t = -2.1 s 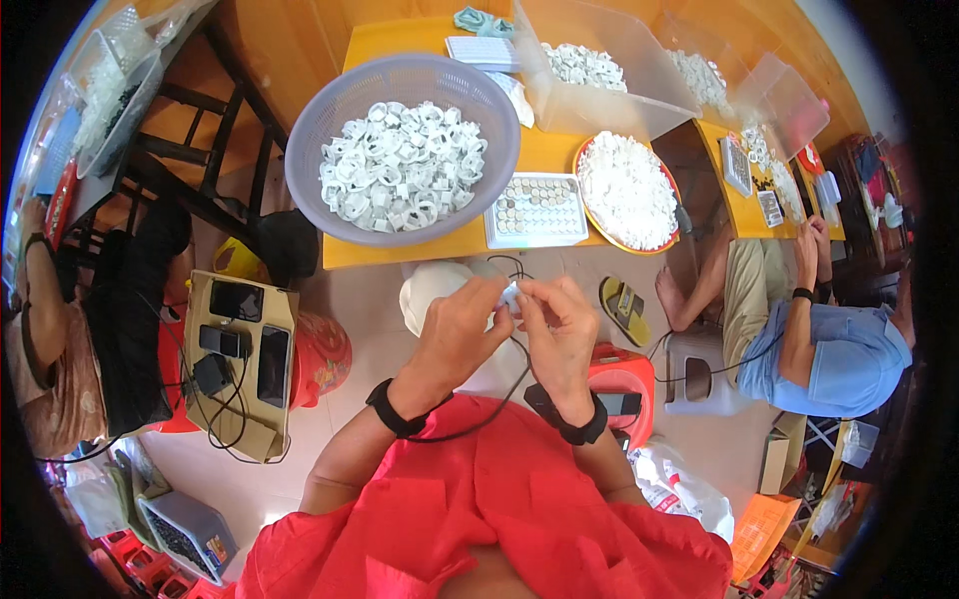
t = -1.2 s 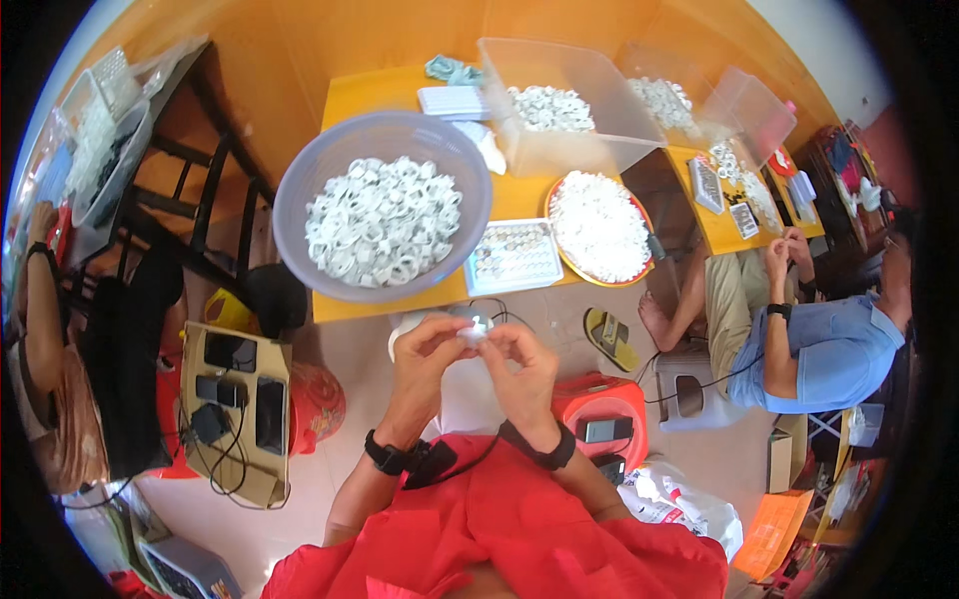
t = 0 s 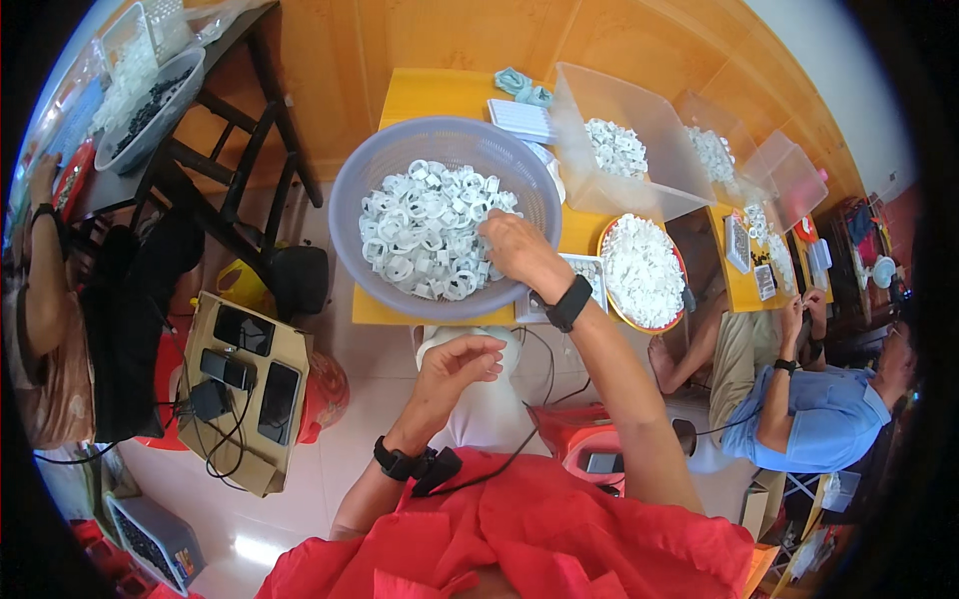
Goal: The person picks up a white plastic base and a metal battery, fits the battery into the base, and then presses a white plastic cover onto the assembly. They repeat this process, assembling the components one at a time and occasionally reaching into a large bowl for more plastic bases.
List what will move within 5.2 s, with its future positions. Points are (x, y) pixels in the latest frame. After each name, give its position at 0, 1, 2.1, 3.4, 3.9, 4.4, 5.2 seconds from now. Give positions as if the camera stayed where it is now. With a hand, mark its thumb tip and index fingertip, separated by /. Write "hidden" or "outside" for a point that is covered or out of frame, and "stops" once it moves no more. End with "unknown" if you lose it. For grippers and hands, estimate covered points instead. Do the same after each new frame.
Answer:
white plastic base: hidden (511, 318) (547, 342) (507, 357) (514, 356) (518, 363) (511, 359)
metal button battery: hidden hidden hidden hidden (540, 344) (521, 365) (510, 363)
left hand: (491, 359)/(501, 345) (476, 340)/(481, 319) (531, 346)/(538, 328) (493, 351)/(507, 339) (495, 351)/(514, 341) (509, 359)/(520, 346) (496, 355)/(511, 343)
right hand: (494, 242)/(487, 236) (524, 299)/(516, 304) (561, 339)/(550, 328) (571, 286)/(571, 282) (550, 343)/(549, 334) (536, 365)/(536, 361) (561, 295)/(560, 290)

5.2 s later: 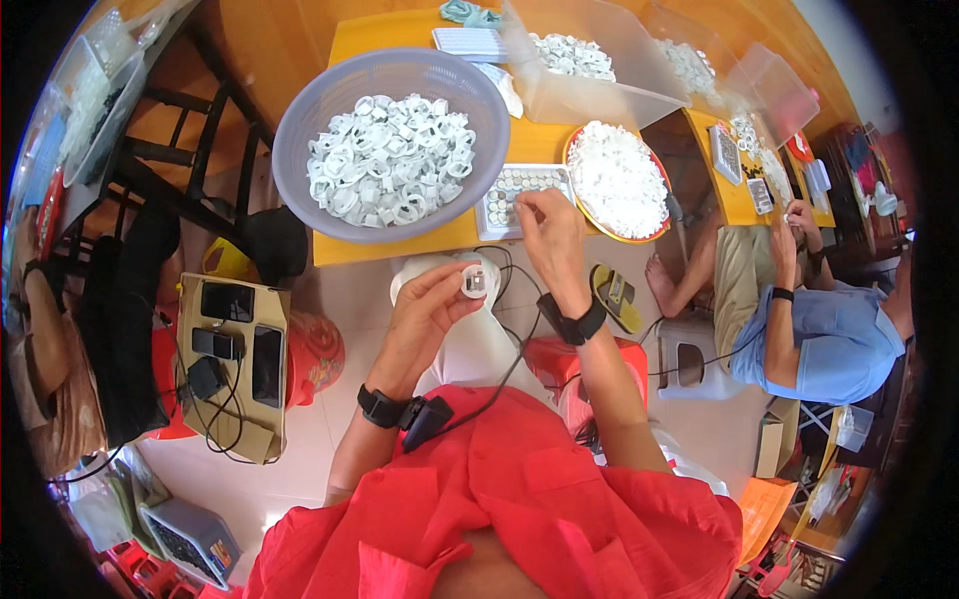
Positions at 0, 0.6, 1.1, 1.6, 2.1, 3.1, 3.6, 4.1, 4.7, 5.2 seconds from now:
white plastic base: (474, 280) (469, 274) (474, 277) (476, 280) (480, 282) (481, 286) (495, 288) (489, 289) (490, 289) (498, 286)
metal button battery: hidden (508, 227) (478, 277) (478, 282) hidden hidden hidden hidden hidden hidden
white plastic cover: hidden hidden hidden hidden hidden hidden hidden hidden (615, 178) (559, 234)
left hand: (455, 277)/(473, 264) (449, 271)/(468, 259) (458, 275)/(473, 260) (464, 277)/(475, 261) (468, 281)/(479, 265) (474, 287)/(485, 276) (480, 283)/(492, 271) (474, 285)/(486, 273) (475, 283)/(488, 273) (480, 280)/(496, 271)
right hand: (525, 208)/(524, 203) (512, 226)/(512, 214) (495, 277)/(491, 269) (494, 284)/(495, 276) (491, 285)/(491, 277) (489, 283)/(500, 275) (516, 267)/(515, 261) (599, 193)/(597, 182) (629, 177)/(628, 173) (574, 236)/(572, 231)

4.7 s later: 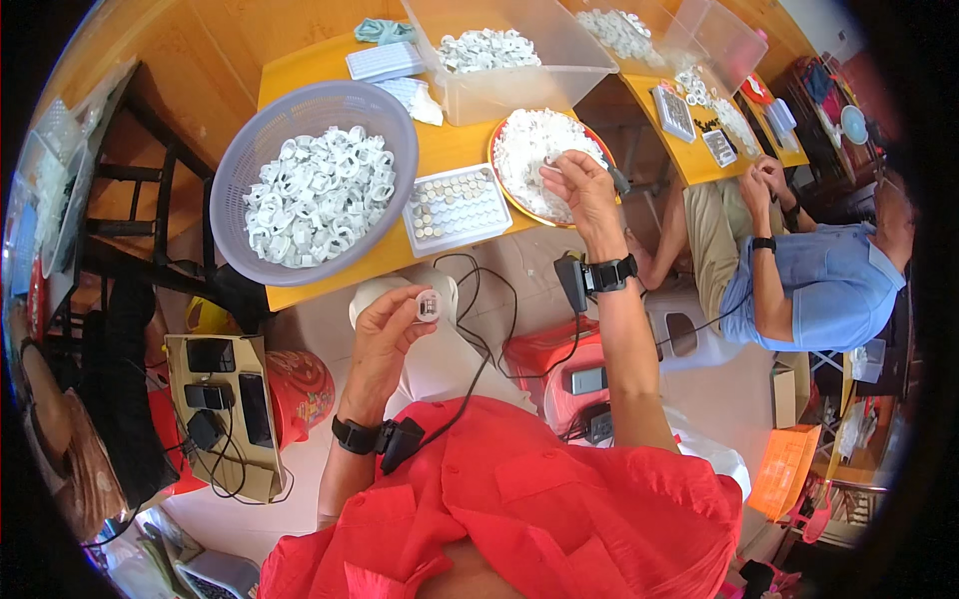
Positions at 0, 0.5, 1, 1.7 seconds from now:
white plastic cover: (548, 165) (482, 238) (439, 293) (427, 322)
right hand: (563, 160)/(562, 156) (498, 237)/(496, 233) (449, 298)/(439, 282) (443, 317)/(432, 307)

